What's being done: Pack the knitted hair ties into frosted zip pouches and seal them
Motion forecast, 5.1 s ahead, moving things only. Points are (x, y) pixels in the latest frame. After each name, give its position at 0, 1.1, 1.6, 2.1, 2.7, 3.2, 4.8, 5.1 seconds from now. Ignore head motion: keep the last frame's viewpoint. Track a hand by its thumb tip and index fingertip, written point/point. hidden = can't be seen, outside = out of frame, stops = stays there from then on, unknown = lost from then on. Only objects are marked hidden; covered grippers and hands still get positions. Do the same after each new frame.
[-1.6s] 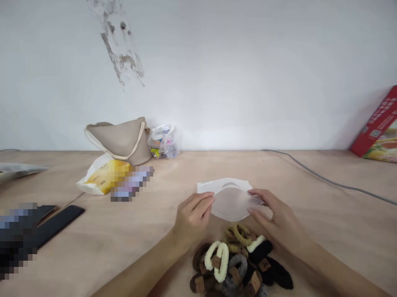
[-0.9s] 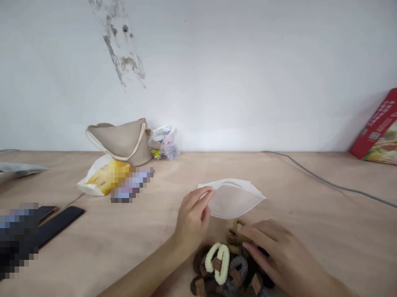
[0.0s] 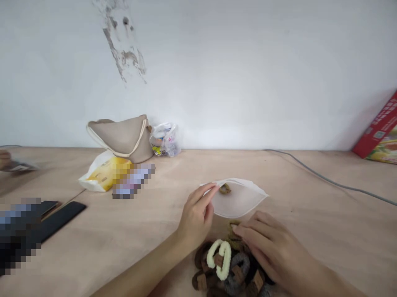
tan knitted hair tie: (236, 229) (240, 187) (240, 187) hidden hidden hidden hidden hidden
tan knitted hair tie: hidden (239, 225) (239, 207) (238, 189) (238, 189) (238, 189) hidden hidden
tan knitted hair tie: (236, 243) (236, 243) (236, 243) (232, 234) (231, 200) (231, 200) (231, 200) hidden
cream knitted hair tie: (255, 240) (255, 240) (255, 240) (255, 240) (255, 240) (256, 233) (243, 205) (243, 205)
black knitted hair tie: (262, 253) (262, 253) (262, 253) (262, 253) (262, 253) (262, 253) (268, 228) (235, 214)
black knitted hair tie: (281, 276) (281, 276) (281, 276) (281, 276) (281, 276) (281, 276) (281, 276) (259, 249)
right hand: (251, 240)/(234, 236) (252, 234)/(238, 235) (268, 239)/(248, 233) (238, 239)/(237, 245) (262, 224)/(243, 221) (275, 243)/(256, 235) (279, 245)/(285, 252) (274, 250)/(261, 248)

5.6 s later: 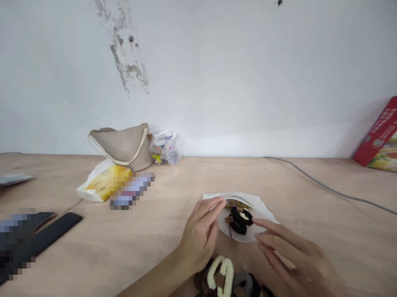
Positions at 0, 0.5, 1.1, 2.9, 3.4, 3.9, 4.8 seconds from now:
frosted zip pouch: (242, 216) (243, 216) (244, 215) (246, 225) (250, 224) (248, 222) (245, 225)
black knitted hair tie: (244, 216) (238, 206) hidden hidden hidden hidden hidden
cream knitted hair tie: (226, 278) (226, 281) (232, 217) stops
gray knitted hair tie: hidden hidden hidden hidden (274, 284) (253, 219) hidden
brown knitted hair tie: outside outside outside outside (252, 260) (254, 261) (246, 232)
left hand: (213, 218)/(229, 202) (214, 217)/(230, 202) (215, 217)/(230, 202) (218, 221)/(229, 204) (218, 224)/(236, 210) (217, 225)/(236, 208) (219, 227)/(238, 210)
right hand: (273, 250)/(259, 245) outside/(223, 268) (260, 258)/(239, 247) unknown

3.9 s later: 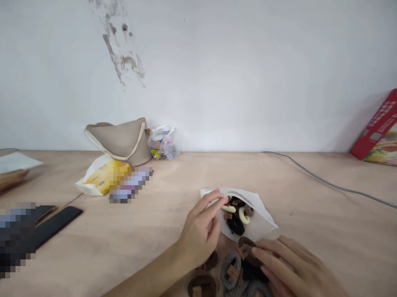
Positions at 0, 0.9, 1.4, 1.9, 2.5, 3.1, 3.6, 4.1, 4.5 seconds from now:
gray knitted hair tie: (231, 270) (231, 270) (231, 270) (231, 270) (231, 270) (231, 270) (231, 270) (231, 270) (221, 259)
brown knitted hair tie: (247, 249) (240, 223) (234, 213) (234, 213) (234, 213) hidden hidden hidden hidden
gray knitted hair tie: (256, 290) (256, 290) (248, 264) (238, 232) stops
black knitted hair tie: hidden (255, 270) (255, 270) (253, 269) (264, 268) (222, 215) (222, 215) (222, 215) hidden
black knitted hair tie: hidden (239, 275) (239, 275) (239, 275) (239, 275) (239, 275) (248, 226) stops
gray knitted hair tie: hidden (232, 295) (232, 295) (232, 295) (232, 295) (232, 295) (232, 295) (235, 243) (237, 217)
left hand: (213, 217)/(231, 201) (214, 219)/(233, 202) (212, 214)/(226, 194) (213, 217)/(229, 199) (213, 221)/(233, 200) (212, 221)/(230, 193) stops
right hand: (269, 265)/(252, 254) (252, 241)/(241, 232) unknown

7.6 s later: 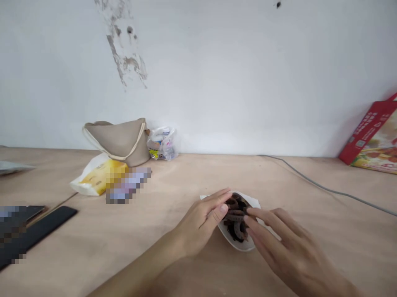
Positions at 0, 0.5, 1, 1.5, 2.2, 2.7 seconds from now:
frosted zip pouch: (238, 219) (242, 210) (240, 229) (239, 228) (219, 221) (230, 245)
left hand: (227, 205)/(234, 193) (208, 208)/(217, 211) (202, 208)/(197, 193) (199, 210)/(189, 198) (179, 209)/(175, 205) (209, 242)/(216, 215)
right hand: (261, 236)/(247, 223) (284, 220)/(275, 215) (292, 218)/(285, 213) (287, 204)/(280, 204) (269, 207)/(249, 207) (245, 258)/(236, 223)

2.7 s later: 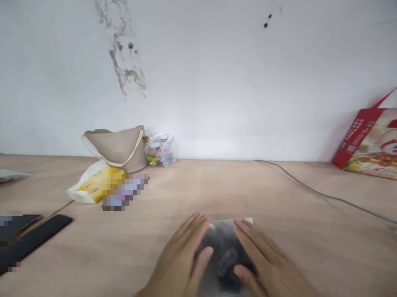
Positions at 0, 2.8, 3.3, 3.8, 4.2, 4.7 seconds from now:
frosted zip pouch: (225, 254) hidden (234, 237) (241, 260) (231, 207) (220, 190)

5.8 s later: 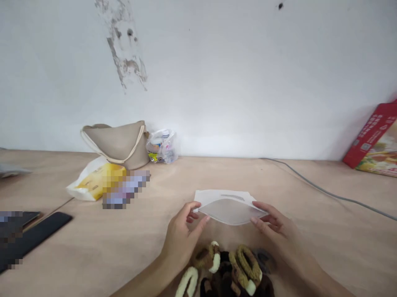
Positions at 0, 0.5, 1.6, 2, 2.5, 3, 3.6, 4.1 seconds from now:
frosted zip pouch: (228, 207) (231, 210) (236, 212) (238, 212) (239, 209) (240, 207) (238, 205) (237, 210)
tan knitted hair tie: (249, 263) (249, 263) (237, 219) (228, 203) (228, 203) (228, 203) hidden hidden
tan knitted hair tie: hidden hidden (241, 259) (238, 253) (237, 207) (237, 207) (237, 207) hidden
tan knitted hair tie: (238, 270) (238, 270) (238, 270) (241, 261) (245, 251) (249, 247) (226, 209) hidden
tan knitted hair tie: (203, 257) (203, 257) (203, 257) (203, 257) (203, 257) (203, 257) (197, 252) (233, 207)
left hand: (207, 217)/(201, 208) (218, 209)/(221, 217) (212, 210)/(215, 213) (212, 211)/(215, 213) (212, 207)/(215, 208) stops
right hand: (253, 217)/(253, 205) (246, 215)/(237, 205) (259, 256)/(248, 244) (250, 270)/(238, 267) (250, 262)/(242, 263) (259, 257)/(248, 249) (202, 269)/(196, 271) (241, 283)/(224, 286)

